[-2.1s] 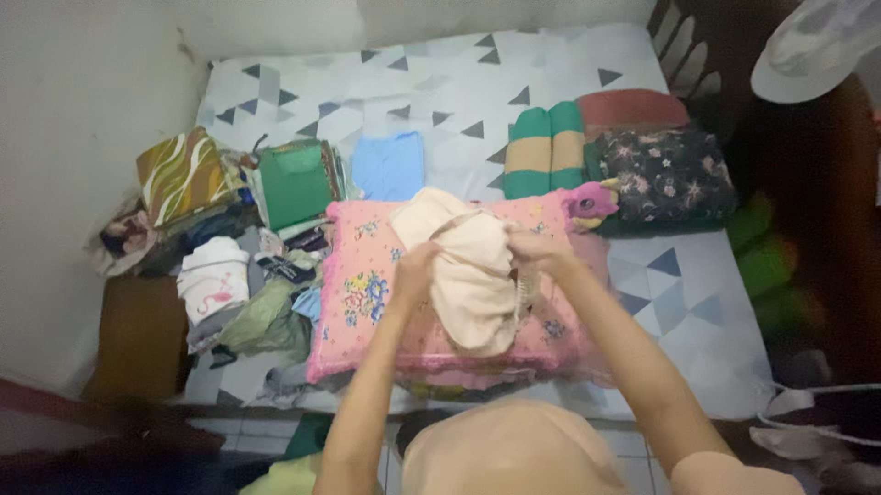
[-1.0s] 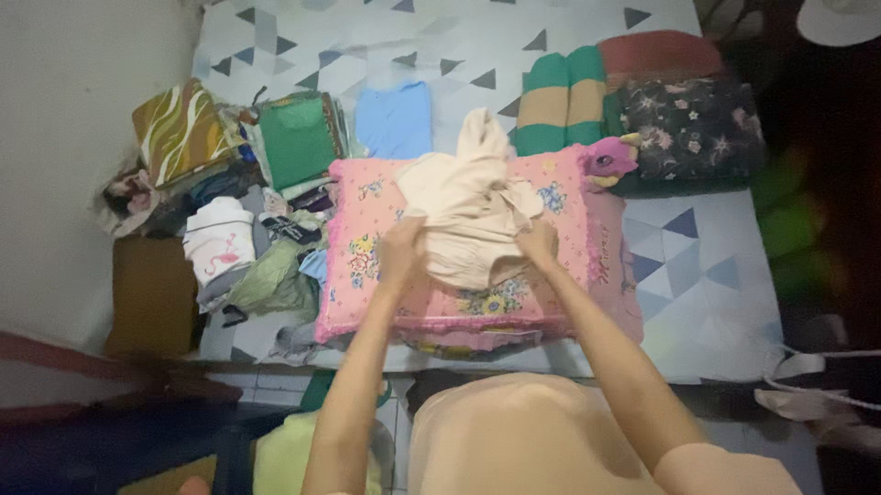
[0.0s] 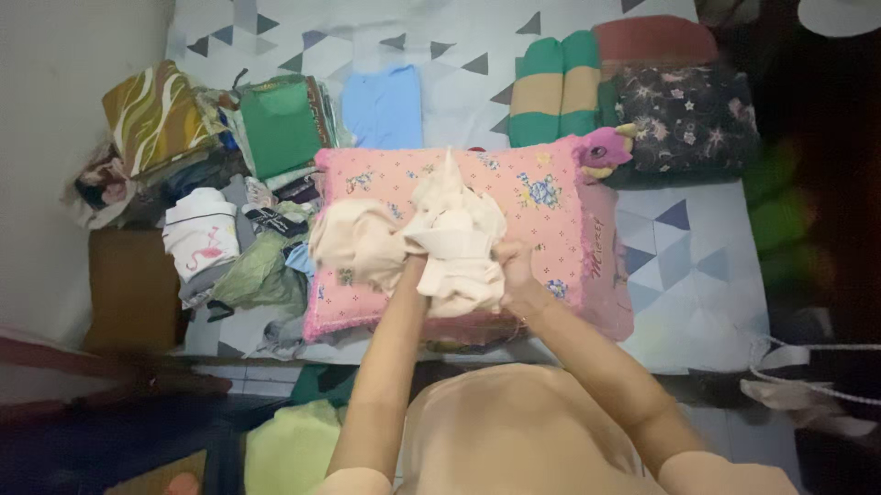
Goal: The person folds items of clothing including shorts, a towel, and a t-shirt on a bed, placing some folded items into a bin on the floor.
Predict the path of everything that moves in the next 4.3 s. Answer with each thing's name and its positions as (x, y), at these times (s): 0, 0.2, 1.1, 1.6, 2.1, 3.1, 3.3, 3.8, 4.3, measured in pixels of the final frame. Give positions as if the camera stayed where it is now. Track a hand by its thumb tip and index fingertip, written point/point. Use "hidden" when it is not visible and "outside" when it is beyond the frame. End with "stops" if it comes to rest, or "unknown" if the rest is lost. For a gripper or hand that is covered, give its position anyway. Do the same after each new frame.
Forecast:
cream shorts: (434, 245) (440, 243) (465, 243) (457, 247) (450, 223) (449, 228) (453, 227) (475, 232) (456, 216)
left hand: (462, 221)/(466, 202) (458, 203)/(460, 181) (394, 229)/(388, 203) (444, 224)/(428, 197) (370, 199)/(368, 181) (477, 193)/(490, 188) (494, 194)/(505, 188) (495, 218)/(489, 204) (440, 160)/(425, 107)
right hand: (500, 248)/(460, 231) (528, 233)/(482, 220) (579, 177)/(578, 176) (491, 204)/(476, 176) (543, 169)/(541, 159) (461, 269)/(444, 257) (484, 250)/(465, 243) (573, 169)/(562, 174) (504, 168)/(504, 151)

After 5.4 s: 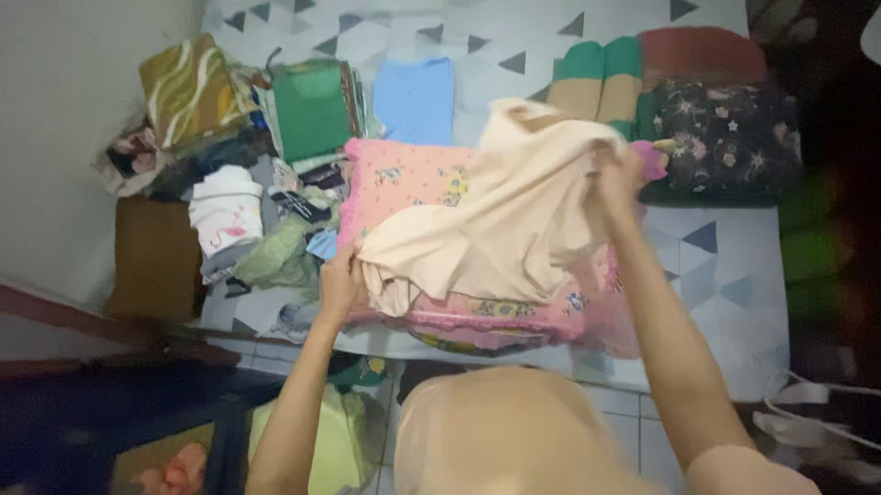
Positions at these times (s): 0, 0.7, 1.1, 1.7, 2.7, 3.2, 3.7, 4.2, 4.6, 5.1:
cream shorts: (502, 220) (505, 218) (480, 214) (491, 220) (530, 218) (454, 125) (463, 180) (468, 194) (489, 212) (497, 224)
left hand: (364, 257)/(364, 248) (432, 175)/(432, 179) (383, 154)/(393, 153) (433, 184)/(456, 192) (484, 203)/(502, 173) (355, 127)/(358, 107) (305, 255)/(301, 249) (434, 198)/(432, 188) (549, 219)/(544, 197) (520, 166)/(532, 152)
right hand: (592, 149)/(588, 149) (392, 260)/(387, 247) (448, 261)/(457, 258) (461, 236)/(487, 218) (545, 193)/(527, 184) (640, 151)/(643, 148) (566, 274)/(564, 268) (574, 180)/(580, 178) (591, 340)/(596, 335) (564, 192)/(602, 170)

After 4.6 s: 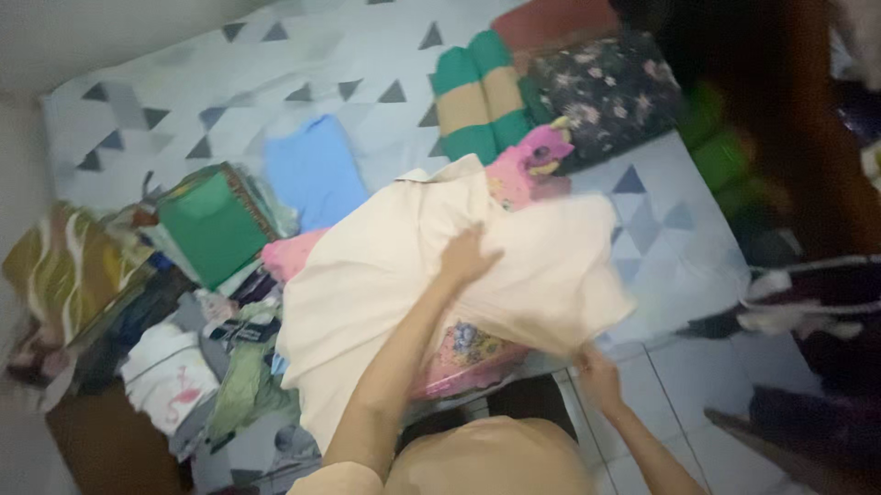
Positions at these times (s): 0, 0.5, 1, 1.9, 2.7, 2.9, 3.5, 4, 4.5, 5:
cream shorts: (434, 268) (446, 277) (454, 283) (486, 320) (836, 392) outside outside outside (833, 368) (792, 320)
left hand: (491, 251)/(477, 231) (441, 216)/(446, 197) (455, 223)/(461, 215) (403, 197)/(399, 208) (824, 203)/(807, 196) outside outside outside outside (735, 235)/(729, 233)
right hand: (581, 345)/(583, 337) (493, 217)/(516, 181) (554, 250)/(529, 240) (692, 316)/(675, 301) outside outside outside outside outside (875, 357)/outside

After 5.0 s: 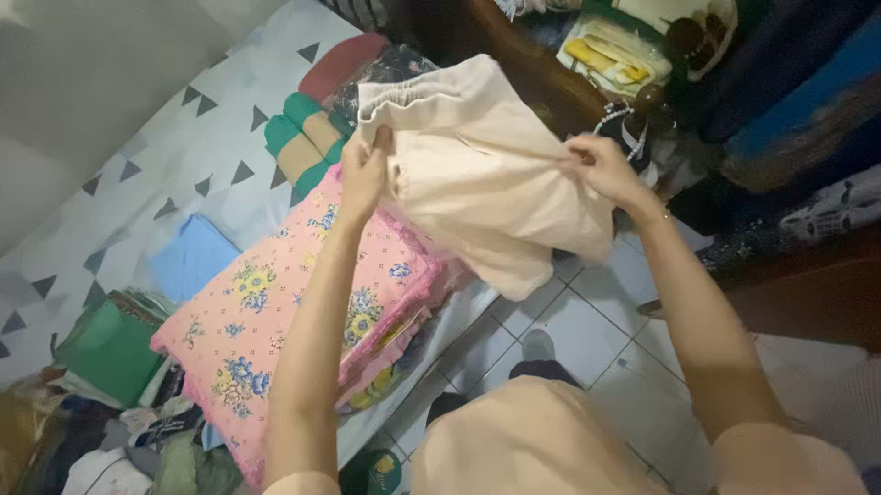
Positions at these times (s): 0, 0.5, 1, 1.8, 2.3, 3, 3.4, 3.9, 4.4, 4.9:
cream shorts: (482, 176) (383, 218) (359, 209) (250, 253) (281, 293) (284, 250) (211, 188) (302, 287) (294, 285) (291, 279)
left hand: (393, 136)/(401, 137) (261, 179)/(280, 175) (201, 196)/(221, 191) (169, 439)/(157, 423) (220, 434)/(227, 409) (245, 297)/(246, 295) (145, 229)/(139, 216) (299, 385)/(302, 382) (237, 296)/(237, 306) (257, 275)/(236, 267)
right hand: (551, 174)/(561, 165) (481, 214)/(486, 196) (434, 138)/(436, 134) (353, 227)/(338, 228) (369, 295)/(361, 289) (344, 243)/(336, 218) (257, 140)/(248, 138) (385, 274)/(381, 275) (297, 239)/(305, 237) (274, 266)/(258, 247)

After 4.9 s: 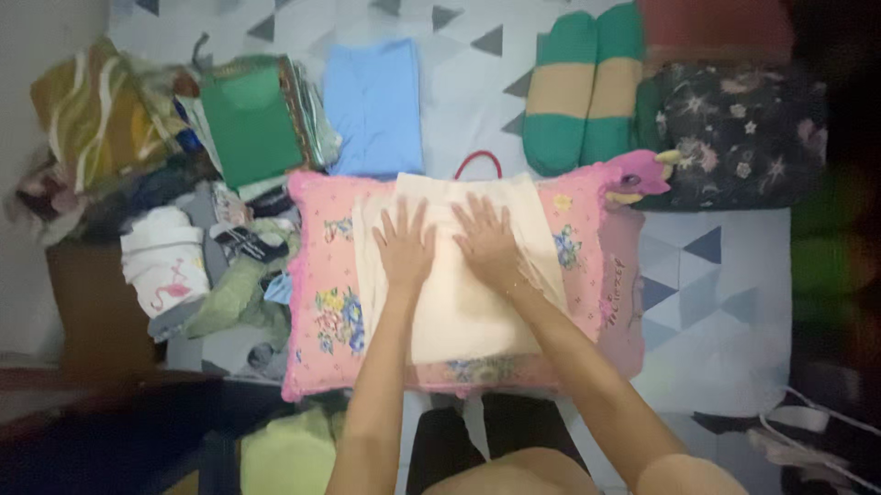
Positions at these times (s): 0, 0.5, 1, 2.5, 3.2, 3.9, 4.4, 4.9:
cream shorts: (461, 268) (460, 267) (411, 270) (386, 262) (400, 280) (398, 291) (273, 273) (270, 272)
left hand: (433, 228)/(422, 201) (512, 308)/(494, 267) (388, 284)/(400, 261) (394, 210)/(383, 183) (389, 316)/(359, 310) (375, 358)/(385, 328) (193, 304)/(217, 292) (191, 278)/(194, 284)
right hand: (456, 237)/(460, 204) (539, 297)/(555, 279) (419, 305)/(422, 255) (393, 317)/(384, 295) (412, 260)/(420, 230) (426, 288)/(417, 284) (283, 274)/(282, 265) (269, 273)/(274, 269)

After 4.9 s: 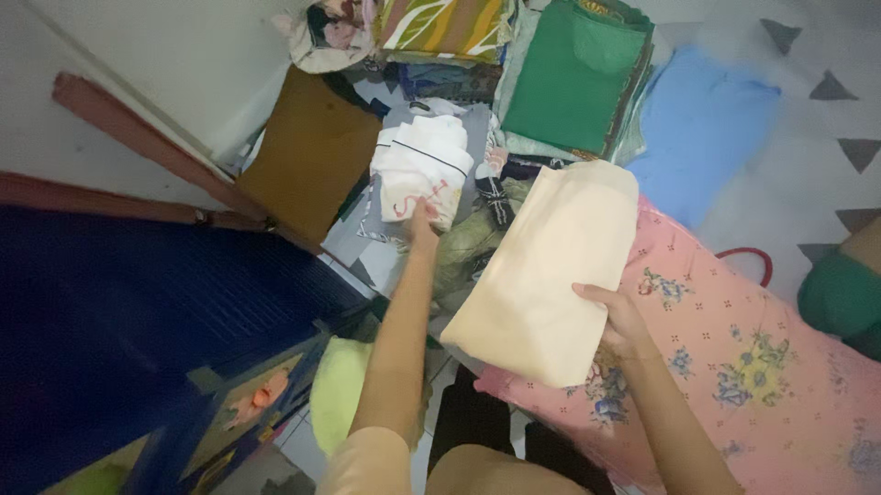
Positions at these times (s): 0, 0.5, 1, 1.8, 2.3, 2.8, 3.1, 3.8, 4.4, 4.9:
cream shorts: (551, 272) (627, 303) (665, 352) (692, 372) (803, 447) outside outside outside hidden hidden
white flamingo-print shirt: (420, 168) (540, 102) (700, 357) (687, 368) (818, 430) outside outside outside hidden hidden
left hand: (418, 195)/(409, 198) (551, 113)/(554, 107) (665, 402)/(669, 389) (665, 353)/(657, 317) outside/(875, 463) outside outside (640, 405)/(641, 388) outside outside
right hand: (579, 289)/(564, 275) (659, 333)/(647, 309) (745, 397)/(715, 373) (811, 429)/(789, 391) outside outside outside (728, 413)/(725, 393) (430, 461)/(431, 454) (414, 436)/(420, 431)

